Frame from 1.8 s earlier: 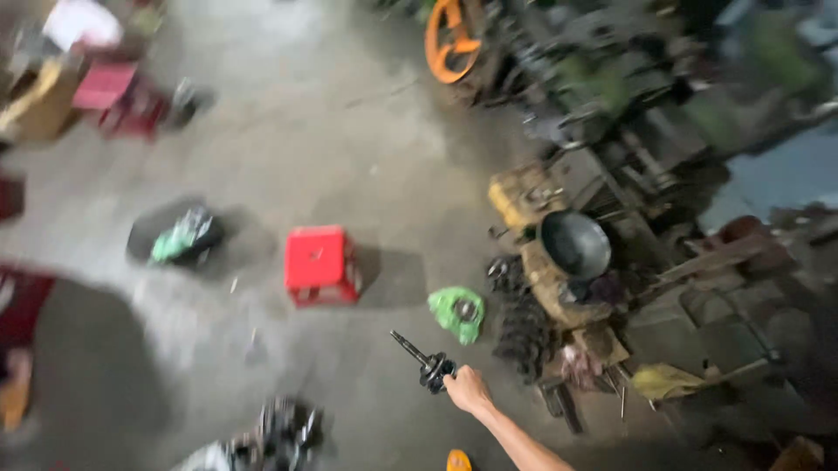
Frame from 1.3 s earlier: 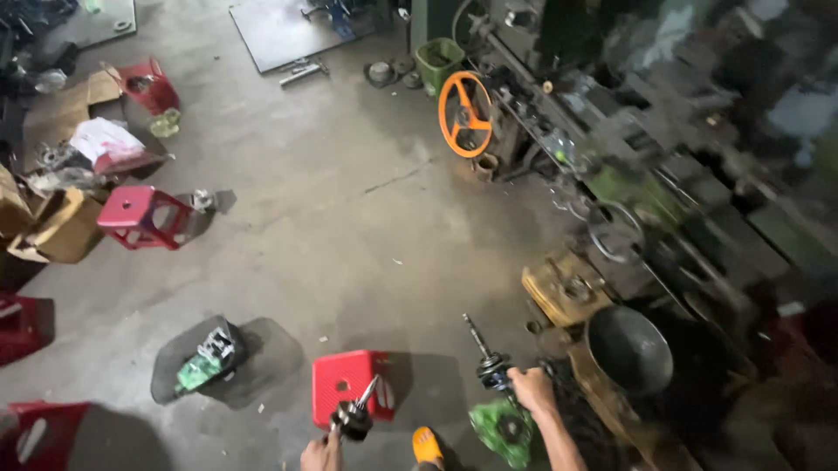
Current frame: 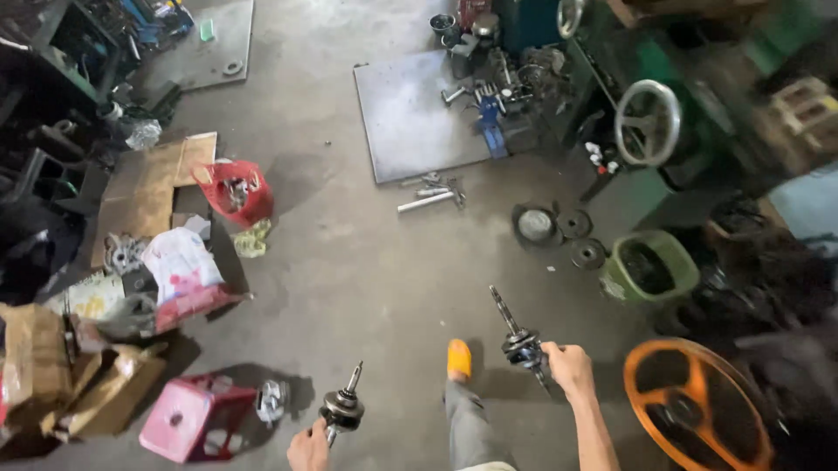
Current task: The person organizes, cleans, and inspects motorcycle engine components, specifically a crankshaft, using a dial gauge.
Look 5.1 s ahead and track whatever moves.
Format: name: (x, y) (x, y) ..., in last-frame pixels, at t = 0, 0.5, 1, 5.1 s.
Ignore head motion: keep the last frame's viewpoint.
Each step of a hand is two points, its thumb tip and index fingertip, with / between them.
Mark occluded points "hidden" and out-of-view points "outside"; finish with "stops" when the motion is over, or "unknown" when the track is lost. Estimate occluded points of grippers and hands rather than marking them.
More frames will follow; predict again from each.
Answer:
long crankshaft with dark bearing: (522, 348) (438, 160) (398, 61) (432, 86)
short steel crankshaft: (342, 409) (325, 202) (339, 81) (414, 85)
left hand: (323, 422)/(319, 434) (306, 195)/(302, 210) (328, 62)/(324, 73) unknown
right hand: (548, 349)/(555, 374) (446, 139)/(453, 155) (404, 35)/(408, 49) unknown

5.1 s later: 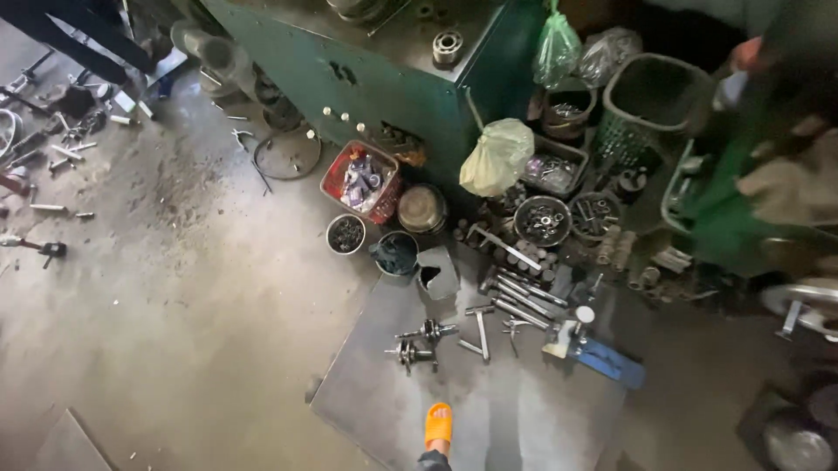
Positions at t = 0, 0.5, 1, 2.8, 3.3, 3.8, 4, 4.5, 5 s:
domed metal block with black rubber mat: (796, 445) hidden hidden outside outside outside outside stops

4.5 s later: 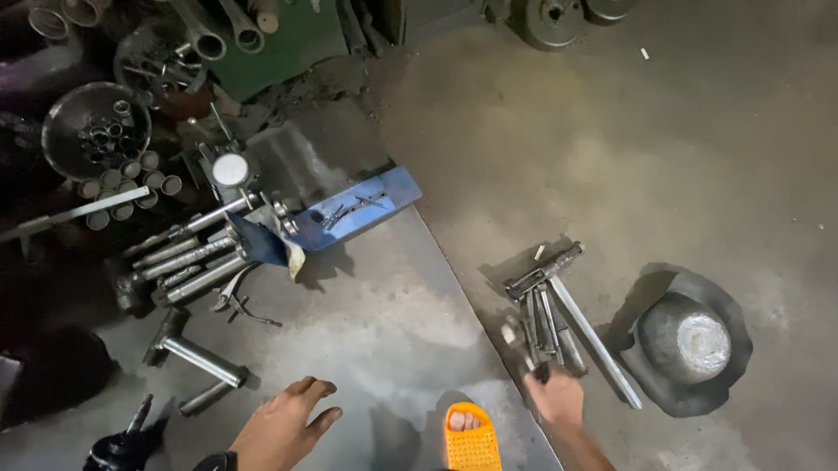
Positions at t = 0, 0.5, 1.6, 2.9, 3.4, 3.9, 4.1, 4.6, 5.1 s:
left hand: (335, 408)/(329, 389) (339, 404)/(333, 386) (335, 401)/(326, 384) outside/(165, 460) unknown
right hand: (529, 375)/(546, 372) (530, 381)/(540, 365) (563, 313)/(578, 304) outside (30, 374)/(40, 365) (72, 272)/(74, 280) (89, 278)/(107, 273) (152, 305)/(155, 302) outside

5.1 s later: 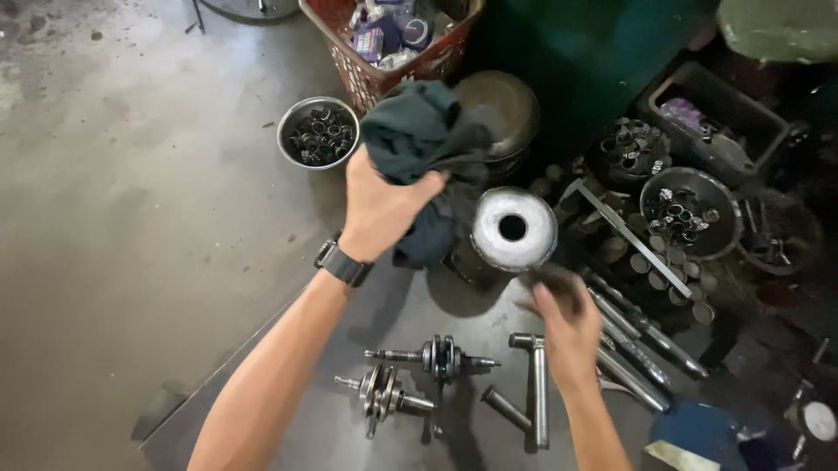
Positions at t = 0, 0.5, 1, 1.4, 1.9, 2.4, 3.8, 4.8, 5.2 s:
dark green rag: (422, 160) (557, 250) (520, 214) (508, 210) (559, 220) (505, 224) stops
empty steel bowl: (414, 191) (414, 191) (414, 191) (414, 191) (414, 191) (415, 192) (347, 256) stops
left hand: (436, 173)/(420, 145) (534, 274)/(514, 194) (529, 224)/(495, 178) (490, 262)/(462, 190) (501, 236)/(495, 217) (411, 239)/(410, 225) (360, 308)/(363, 298) (424, 234)/(421, 231) (421, 229)/(420, 225)
right hand: (542, 288)/(541, 274) (602, 250)/(576, 240) (556, 210)/(568, 193) (483, 243)/(538, 192) (566, 252)/(587, 211) (511, 239)/(550, 205) (524, 233)/(550, 205) (521, 236)/(552, 210) (520, 238)/(558, 210)

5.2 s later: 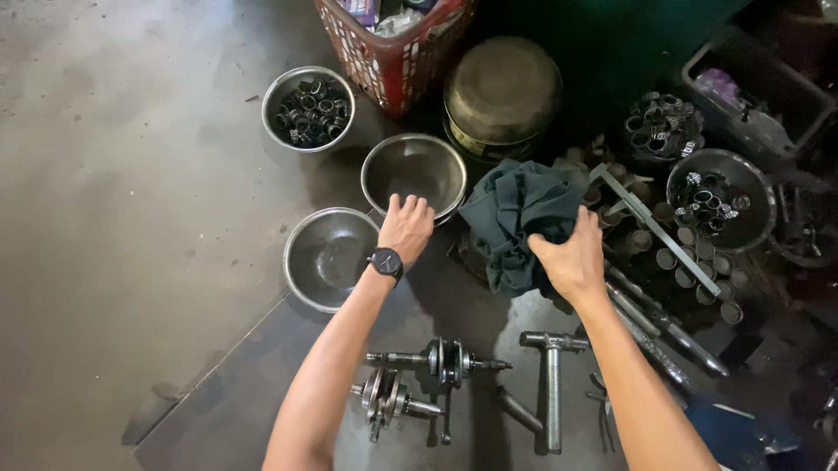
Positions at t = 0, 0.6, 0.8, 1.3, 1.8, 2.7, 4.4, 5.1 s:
dark green rag: (522, 218) (525, 212) (529, 214) (525, 216) (523, 214) (536, 212) (409, 173) (433, 185)
empty steel bowl: (414, 178) (230, 358) (261, 348) (274, 331) stops
empty steel bowl: hidden (413, 183) (413, 183) (413, 183) (415, 177) (127, 365) (210, 402) (210, 402)
left hand: (422, 224)/(421, 220) (264, 401)/(261, 399) (281, 401)/(280, 396) (394, 268)/(393, 246) (421, 230)/(417, 223) (203, 402)/(194, 395) (318, 424)/(304, 405) outside/(603, 463)
right hand: (533, 238)/(577, 205) (537, 231)/(582, 198) (540, 234)/(580, 201) (535, 234)/(579, 201) (534, 236)/(569, 205) (546, 233)/(577, 202) (420, 190)/(459, 164) outside

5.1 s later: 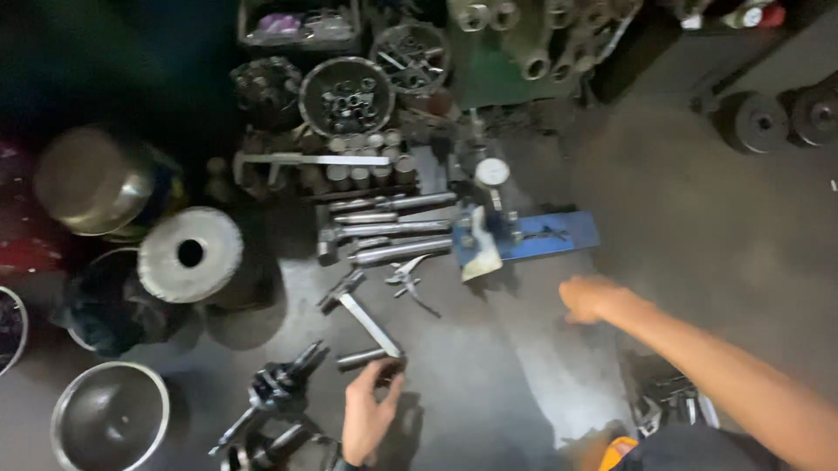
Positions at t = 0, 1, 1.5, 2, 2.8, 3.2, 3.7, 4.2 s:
blue truing stand: (524, 239) (528, 246) (536, 267) stops
thick steel tube: (403, 251) (403, 251) (403, 251) (403, 251) (403, 251) (387, 255) (350, 262) (348, 267)
heavy hammer with dark head: (373, 230) (373, 230) (373, 230) (373, 230) (373, 230) (361, 232) (334, 238) (330, 244)
left hand: (402, 374)/(398, 355) (467, 267)/(453, 251) (489, 292)/(475, 271) (457, 380)/(453, 364) (408, 377)/(412, 369) (404, 372)/(409, 364) (403, 368)/(408, 361) (390, 370)/(394, 362)
right hand: (566, 316)/(572, 302) (562, 261)/(553, 227) (575, 279)/(562, 240) (493, 218)/(493, 196) (406, 211)/(401, 196) (420, 258)/(416, 228) (379, 268)/(383, 245) (377, 233)/(376, 221)

